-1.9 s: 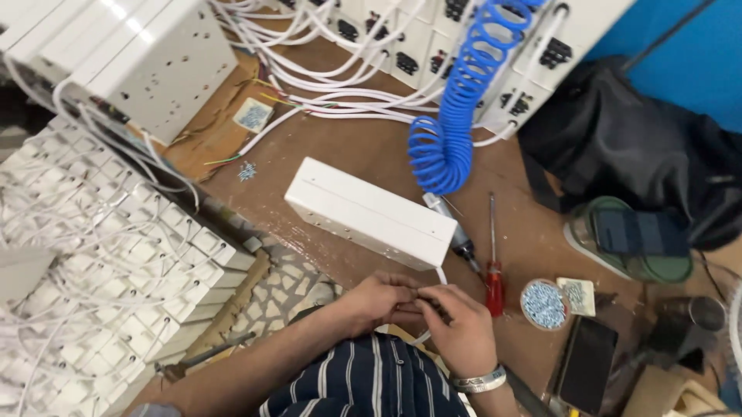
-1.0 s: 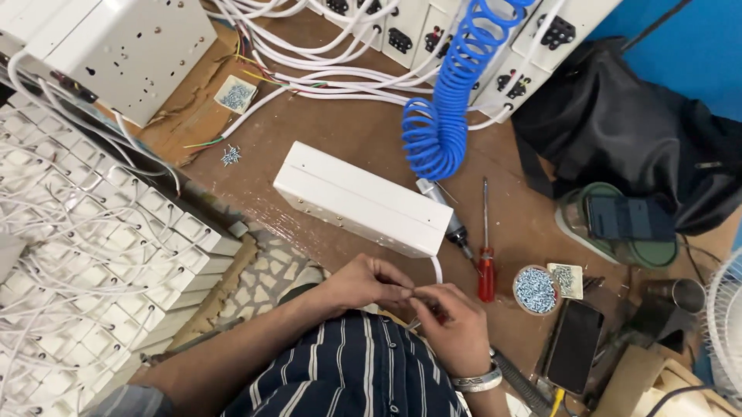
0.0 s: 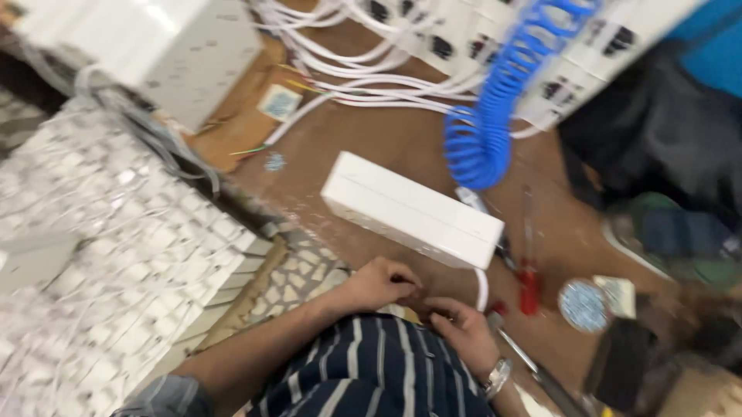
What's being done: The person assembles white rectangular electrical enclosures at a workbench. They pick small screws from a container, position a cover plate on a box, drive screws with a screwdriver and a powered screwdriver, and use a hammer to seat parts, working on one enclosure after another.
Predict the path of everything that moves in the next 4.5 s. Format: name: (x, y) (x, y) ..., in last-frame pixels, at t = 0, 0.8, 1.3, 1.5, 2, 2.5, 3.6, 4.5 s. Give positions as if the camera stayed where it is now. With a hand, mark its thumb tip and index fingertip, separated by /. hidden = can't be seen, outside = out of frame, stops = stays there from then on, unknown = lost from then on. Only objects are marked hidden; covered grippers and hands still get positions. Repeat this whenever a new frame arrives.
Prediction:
silver pneumatic screwdriver: (482, 217) (482, 217) (482, 217) (482, 217) (482, 217) (467, 217) (465, 187) (432, 159)
blue coiled air hose: (496, 102) (496, 102) (496, 102) (496, 102) (496, 102) (489, 102) (417, 114) (404, 88)
left hand: (411, 294)/(416, 292) (262, 191)/(266, 190) (265, 184)/(273, 177) (286, 168)/(292, 159) (299, 176)/(298, 167) (311, 245)/(312, 232) (363, 258)/(374, 245) (357, 238)/(366, 214)
right hand: (435, 316)/(426, 304) (366, 285)/(365, 279) (384, 318)/(389, 314) (406, 339)/(413, 328) (512, 287)/(524, 279) (475, 240)/(486, 210) (451, 177)/(447, 156) (422, 155)/(425, 132)

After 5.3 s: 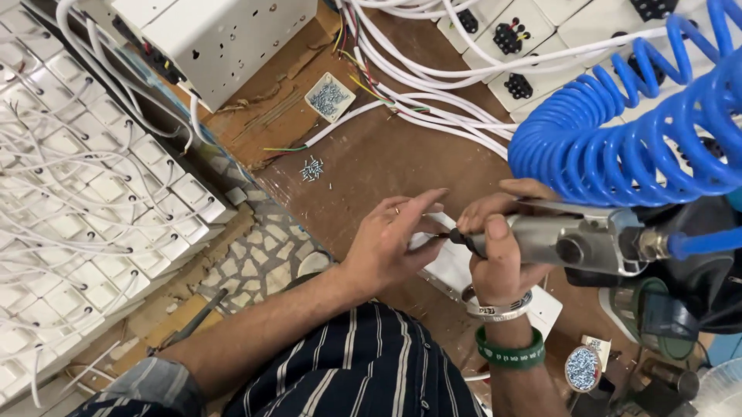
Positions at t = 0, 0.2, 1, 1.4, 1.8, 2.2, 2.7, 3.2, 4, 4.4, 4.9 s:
silver pneumatic screwdriver: (551, 240) (548, 239) (543, 234) (522, 230) (522, 223) (590, 240) (613, 372) (590, 380) (550, 341) (519, 313) (490, 314)
red-handled screwdriver: (564, 324) (564, 324) (564, 324) (564, 324) (564, 324) (564, 324) (564, 324) (564, 324) (564, 324) (564, 324) (545, 327)
blue coiled air hose: (580, 151) (574, 147) (568, 146) (568, 125) (578, 118) (592, 128) (617, 231) (621, 244) (568, 216) (561, 200) (566, 184)
left hand: (437, 245)/(442, 192) (438, 247)/(435, 192) (433, 243)/(427, 192) (434, 242)/(426, 189) (434, 239)/(422, 183) (435, 243)/(414, 182) (432, 220)/(427, 194) (386, 227)/(390, 224) (384, 221)/(384, 218) (382, 220)/(382, 214) (375, 227)/(375, 220)
right hand: (494, 221)/(511, 189) (490, 223)/(509, 186) (485, 216)/(505, 185) (464, 210)/(486, 183) (466, 206)/(488, 176) (544, 210)/(572, 177) (575, 345)/(593, 318) (569, 361)/(570, 357) (536, 343)/(545, 340) (520, 334)/(539, 320) (521, 323)/(532, 315)

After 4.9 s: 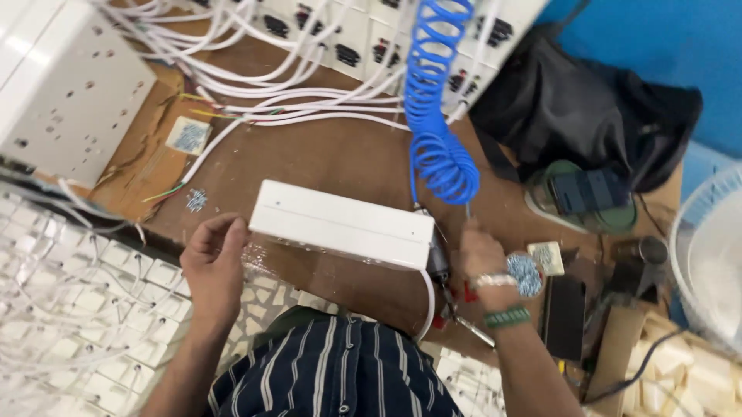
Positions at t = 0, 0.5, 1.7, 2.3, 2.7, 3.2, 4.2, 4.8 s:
red-handled screwdriver: (471, 237) (426, 293) (267, 162) (260, 155) (243, 173) (262, 159) (306, 151) (302, 161)
left hand: (235, 225)/(237, 219) (315, 285)/(314, 253) (273, 212)/(269, 201) (273, 208)/(277, 185) (274, 212)/(276, 193) (276, 210)/(281, 194) (280, 208)/(274, 196) (282, 209)/(279, 196)
right hand: (465, 246)/(474, 234) (449, 310)/(429, 268) (292, 50)/(307, 130) (256, 58)/(300, 103) (249, 120)/(295, 138) (300, 82)/(331, 126) (340, 138)/(310, 124) (341, 177)/(292, 147)

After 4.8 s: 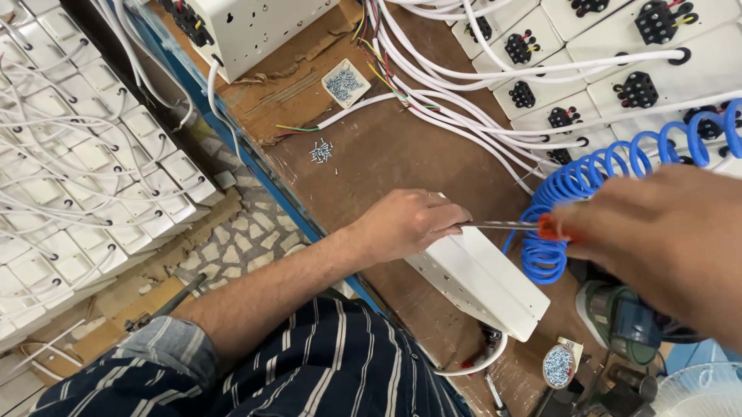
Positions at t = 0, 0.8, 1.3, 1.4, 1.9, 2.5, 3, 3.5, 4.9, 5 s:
red-handled screwdriver: (547, 227) (546, 235) (538, 233) (528, 238) (508, 243) (552, 233) (546, 227) (532, 226) (545, 229) (557, 246)
left hand: (459, 236)/(463, 222) (458, 234)/(464, 221) (458, 233)/(466, 219) (457, 233)/(465, 219) (455, 231)/(464, 219) (456, 234)/(461, 223) (455, 232)/(464, 222) (456, 235)/(463, 224) (453, 230)/(481, 182) (454, 228)/(482, 183)
right hand: (586, 270)/(551, 211) (580, 267)/(569, 227) (586, 268)/(561, 222) (590, 272)/(549, 224) (580, 280)/(549, 222) (552, 258)/(555, 232) (563, 252)/(568, 221) (586, 267)/(551, 216) (572, 268)/(563, 220) (569, 272)/(577, 228)

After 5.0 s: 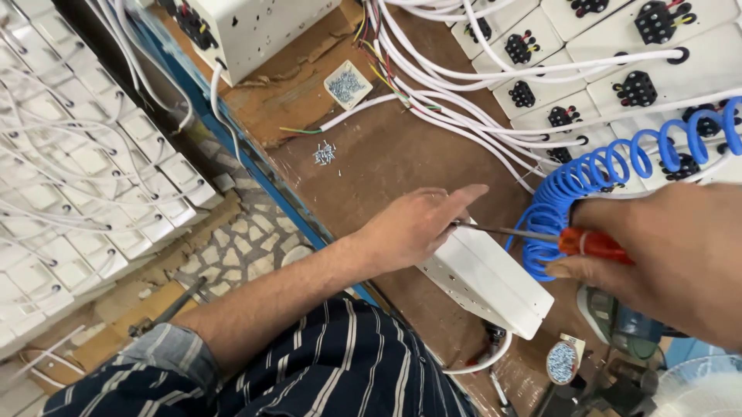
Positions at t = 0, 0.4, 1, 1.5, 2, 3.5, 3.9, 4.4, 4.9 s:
silver pneumatic screwdriver: hidden hidden hidden hidden hidden (558, 352) (619, 363) (628, 276) (615, 253)
red-handled screwdriver: (566, 241) (614, 245) (638, 380) (659, 407) (611, 408) (654, 355) (654, 355) hidden hidden
blue coiled air hose: (566, 185) (566, 185) (566, 185) (566, 185) (566, 185) (532, 226) (594, 236) (592, 184) (591, 176)
left hand: (455, 228)/(483, 183) (447, 231)/(495, 190) (438, 229)/(493, 215) (465, 236)/(478, 224) (343, 72)/(343, 63) (306, 173)/(313, 162) (317, 183)/(316, 184) (421, 255)/(430, 244) (430, 248)/(439, 239)
right hand: (570, 268)/(576, 226) (633, 275)/(615, 242) (554, 383)/(567, 375) (532, 379)/(557, 391) (531, 397)/(553, 408) (536, 370)/(534, 352) (649, 357)/(618, 326) (665, 265)/(607, 222) (653, 240)/(596, 202)

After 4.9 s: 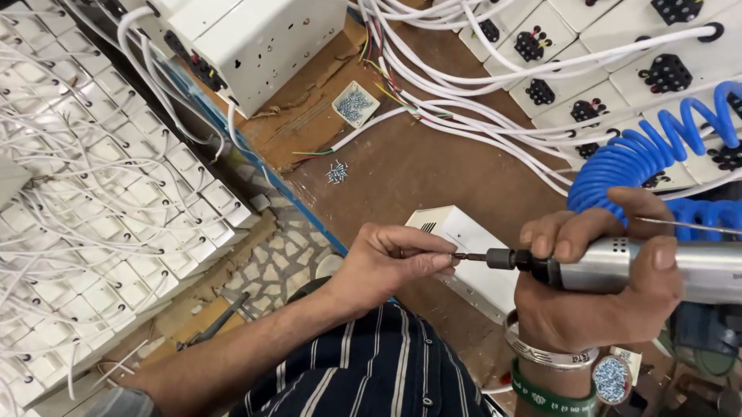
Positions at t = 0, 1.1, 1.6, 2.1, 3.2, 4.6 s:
silver pneumatic screwdriver: (626, 266) (615, 263) (578, 250) (563, 271) (568, 279) outside
blue coiled air hose: (620, 174) (588, 165) (564, 162) (550, 170) (541, 205) outside
left hand: (439, 260)/(450, 250) (455, 266)/(472, 213) (447, 253)/(452, 196) (443, 253)/(439, 203) (438, 253)/(432, 197) (338, 186)/(332, 179)
right hand: (664, 253)/(606, 209) (631, 247)/(593, 210) (551, 232)/(549, 198) (501, 236)/(524, 211) (544, 245)/(580, 211) outside/(693, 394)

